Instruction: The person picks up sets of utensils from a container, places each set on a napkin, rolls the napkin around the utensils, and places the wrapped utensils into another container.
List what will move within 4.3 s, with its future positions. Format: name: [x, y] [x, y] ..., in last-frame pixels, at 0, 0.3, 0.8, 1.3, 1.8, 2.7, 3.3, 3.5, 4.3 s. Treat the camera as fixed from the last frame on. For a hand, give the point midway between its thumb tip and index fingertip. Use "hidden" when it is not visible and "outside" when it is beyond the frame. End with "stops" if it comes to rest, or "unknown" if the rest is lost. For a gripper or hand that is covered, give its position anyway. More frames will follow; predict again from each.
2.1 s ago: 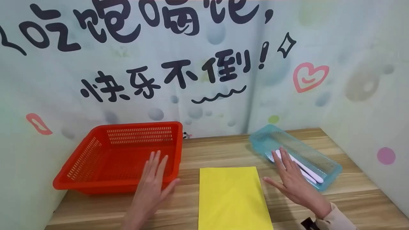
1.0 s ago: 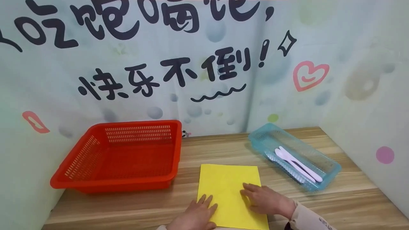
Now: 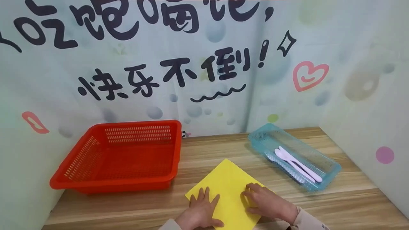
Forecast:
pale pink plastic spoon: [295, 165] [295, 165] [295, 165] [295, 165] [295, 165] [295, 165] [291, 158] [291, 157] [288, 147]
left hand: [221, 205] [222, 203] [223, 202] [226, 202] [224, 197] [255, 153] [277, 156] [279, 158] [273, 153]
right hand: [244, 199] [244, 196] [246, 195] [248, 196] [249, 187] [284, 148] [289, 157] [290, 158] [284, 144]

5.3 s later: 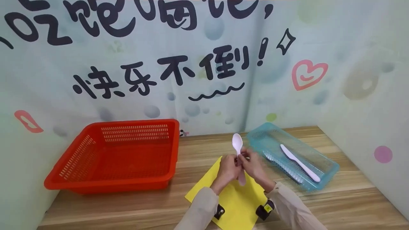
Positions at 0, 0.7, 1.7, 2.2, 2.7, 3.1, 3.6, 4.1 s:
pale pink plastic spoon: [240, 158] [222, 163] [218, 169] [217, 170] stops
left hand: [241, 157] [223, 162] [217, 167] [216, 167] [215, 169] stops
right hand: [237, 150] [222, 170] [217, 177] [220, 181] [221, 182] [221, 184] [221, 182] [222, 178]

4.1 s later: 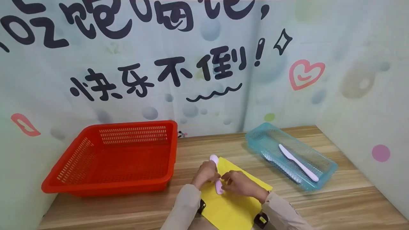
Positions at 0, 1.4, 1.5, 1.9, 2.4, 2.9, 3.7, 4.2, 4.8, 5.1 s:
pale pink plastic knife: [298, 163] [292, 157] [292, 157] [295, 160] [295, 163] [294, 157] [263, 148] [246, 155] [232, 165] [229, 168]
left hand: [216, 171] [269, 152] [270, 153] [276, 157] [278, 158] [276, 156] [264, 148] [246, 154] [231, 163] [228, 167]
right hand: [221, 178] [290, 148] [291, 150] [294, 159] [294, 163] [295, 155] [261, 144] [245, 151] [233, 165] [230, 168]

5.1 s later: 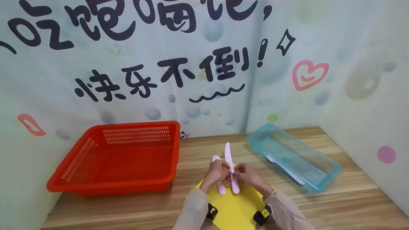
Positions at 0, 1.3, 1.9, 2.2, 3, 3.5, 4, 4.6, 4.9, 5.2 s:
left hand: [230, 167] [225, 182] [224, 182] [223, 182] [227, 180] [243, 162] [261, 154] [275, 163] [278, 165] [280, 166]
right hand: [233, 169] [226, 180] [226, 183] [227, 183] [228, 178] [243, 162] [277, 146] [290, 160] [291, 164] [290, 166]

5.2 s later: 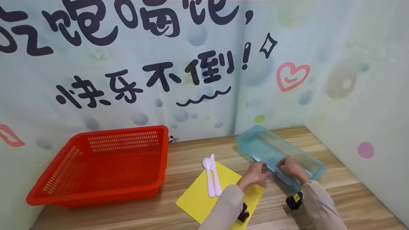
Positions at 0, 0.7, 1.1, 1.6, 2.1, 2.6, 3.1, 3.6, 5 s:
pale pink plastic fork: [273, 168] [276, 153] [255, 151] [237, 158] [226, 167] [223, 171] [222, 175] [222, 177] [219, 176]
left hand: [268, 166] [263, 161] [254, 150] [238, 155] [227, 163] [220, 167] [215, 173] [215, 179] [218, 182]
right hand: [278, 165] [275, 152] [255, 148] [236, 155] [225, 162] [222, 167] [222, 169] [222, 170] [221, 185]

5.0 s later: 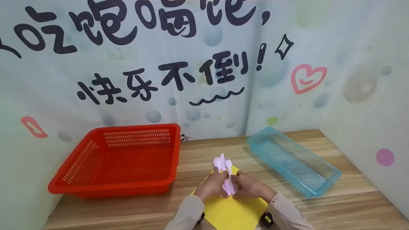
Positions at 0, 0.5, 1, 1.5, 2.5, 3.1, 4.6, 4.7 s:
yellow napkin: [231, 200] [231, 200] [231, 200] [231, 200] [230, 196] [228, 186] [226, 181] [226, 181]
left hand: [228, 182] [228, 183] [227, 182] [222, 215] [212, 203] [206, 185] [235, 197] [235, 196]
right hand: [231, 185] [232, 185] [232, 184] [254, 206] [252, 201] [251, 182] [237, 177] [235, 184]

